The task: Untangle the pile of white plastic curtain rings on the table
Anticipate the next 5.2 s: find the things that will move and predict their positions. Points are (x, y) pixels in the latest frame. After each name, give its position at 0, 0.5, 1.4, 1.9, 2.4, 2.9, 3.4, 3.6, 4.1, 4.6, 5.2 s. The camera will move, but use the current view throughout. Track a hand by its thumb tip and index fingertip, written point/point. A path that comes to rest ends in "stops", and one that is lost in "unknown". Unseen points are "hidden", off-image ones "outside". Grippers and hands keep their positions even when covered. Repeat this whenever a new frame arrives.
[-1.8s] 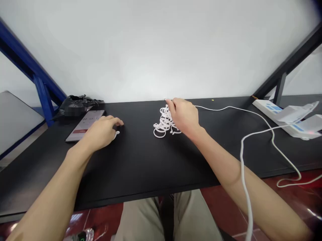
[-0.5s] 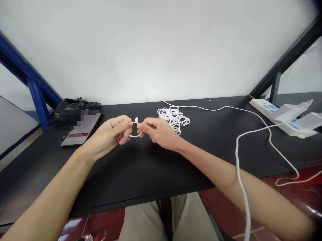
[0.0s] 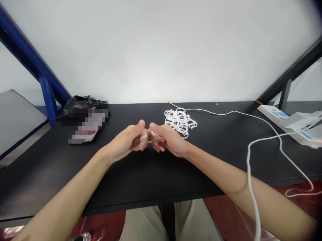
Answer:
pile of white plastic curtain rings: (180, 122) (173, 126) (170, 126) (169, 127) (168, 124) stops
left hand: (144, 119)/(139, 148) (148, 130)/(148, 134) (153, 138)/(151, 136) (158, 140)/(158, 128) (163, 131)/(161, 119) (167, 142)/(169, 126) (165, 133)/(163, 120) (165, 128)/(163, 118) (156, 124)/(156, 125) (158, 123)/(160, 122) (165, 129)/(161, 130)
right hand: (149, 122)/(165, 141) (170, 113)/(174, 119) (153, 125)/(156, 118) (158, 118)/(162, 118) (165, 116)/(170, 109) (170, 112)/(172, 110) (167, 114)/(167, 112) (167, 115)/(167, 113) (167, 116)/(166, 116) (170, 114)/(169, 112) (169, 112)/(170, 111)

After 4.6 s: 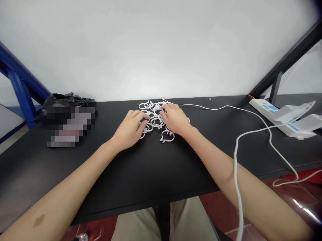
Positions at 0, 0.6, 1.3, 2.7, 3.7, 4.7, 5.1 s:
white plastic curtain ring: hidden hidden hidden (134, 111) (136, 113) (136, 114) (119, 110)
left hand: (148, 121)/(151, 119) (156, 127)/(152, 128) (138, 116)/(140, 116) (136, 109)/(138, 111) (143, 118)/(145, 106) (145, 120)/(143, 110) (125, 112)/(122, 105)
right hand: (162, 111)/(161, 109) (161, 109)/(162, 107) (153, 115)/(154, 111) (143, 120)/(140, 119) (144, 112)/(142, 109) (149, 110)/(145, 111) (147, 117)/(144, 113)

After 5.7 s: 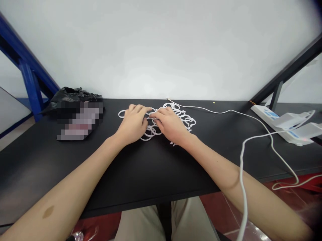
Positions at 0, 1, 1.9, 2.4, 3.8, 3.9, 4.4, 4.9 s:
white plastic curtain ring: (151, 114) (151, 112) (152, 112) (128, 112) (125, 112) stops
white plastic curtain ring: hidden hidden hidden (151, 128) (152, 116) (153, 116) (130, 106) hidden
left hand: (145, 117)/(152, 110) (154, 118)/(154, 107) (156, 118)/(157, 107) (132, 115)/(129, 109) (154, 120)/(157, 110) (155, 121)/(158, 110) (133, 110)/(129, 100) (137, 113)/(139, 105)
right hand: (156, 119)/(150, 118) (160, 110)/(153, 106) (159, 107)/(154, 108) (148, 129)/(145, 125) (154, 111)/(154, 111) (156, 111)/(155, 114) (148, 120)/(148, 117) (143, 135)/(145, 128)

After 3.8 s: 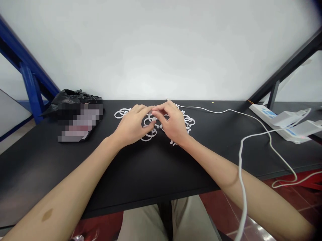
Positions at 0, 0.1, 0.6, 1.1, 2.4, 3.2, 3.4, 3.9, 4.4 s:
white plastic curtain ring: (152, 116) (152, 116) (130, 107) hidden (122, 117) (122, 117) (122, 117) hidden hidden
white plastic curtain ring: hidden hidden hidden (150, 131) (155, 113) (152, 114) (152, 114) (132, 107) hidden
left hand: (154, 120)/(156, 110) (155, 122)/(157, 111) (133, 111)/(129, 101) (137, 114)/(139, 106) (157, 121)/(158, 106) (154, 118)/(156, 109) (157, 118)/(158, 110) (136, 110)/(133, 102) (151, 121)/(154, 108)
right hand: (154, 112)/(153, 112) (156, 111)/(155, 114) (148, 120)/(148, 117) (143, 135)/(145, 128) (157, 107)/(154, 106) (160, 108)/(155, 109) (160, 109)/(155, 112) (153, 119)/(157, 116) (158, 114)/(153, 111)

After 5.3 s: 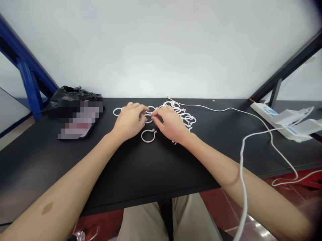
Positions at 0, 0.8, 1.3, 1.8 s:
left hand: (143, 114)/(148, 113) (151, 113)/(152, 115) (160, 117)/(156, 119) (158, 115)/(156, 118)
right hand: (154, 117)/(152, 119) (152, 111)/(152, 112) (156, 107)/(158, 112) (154, 107)/(155, 109)

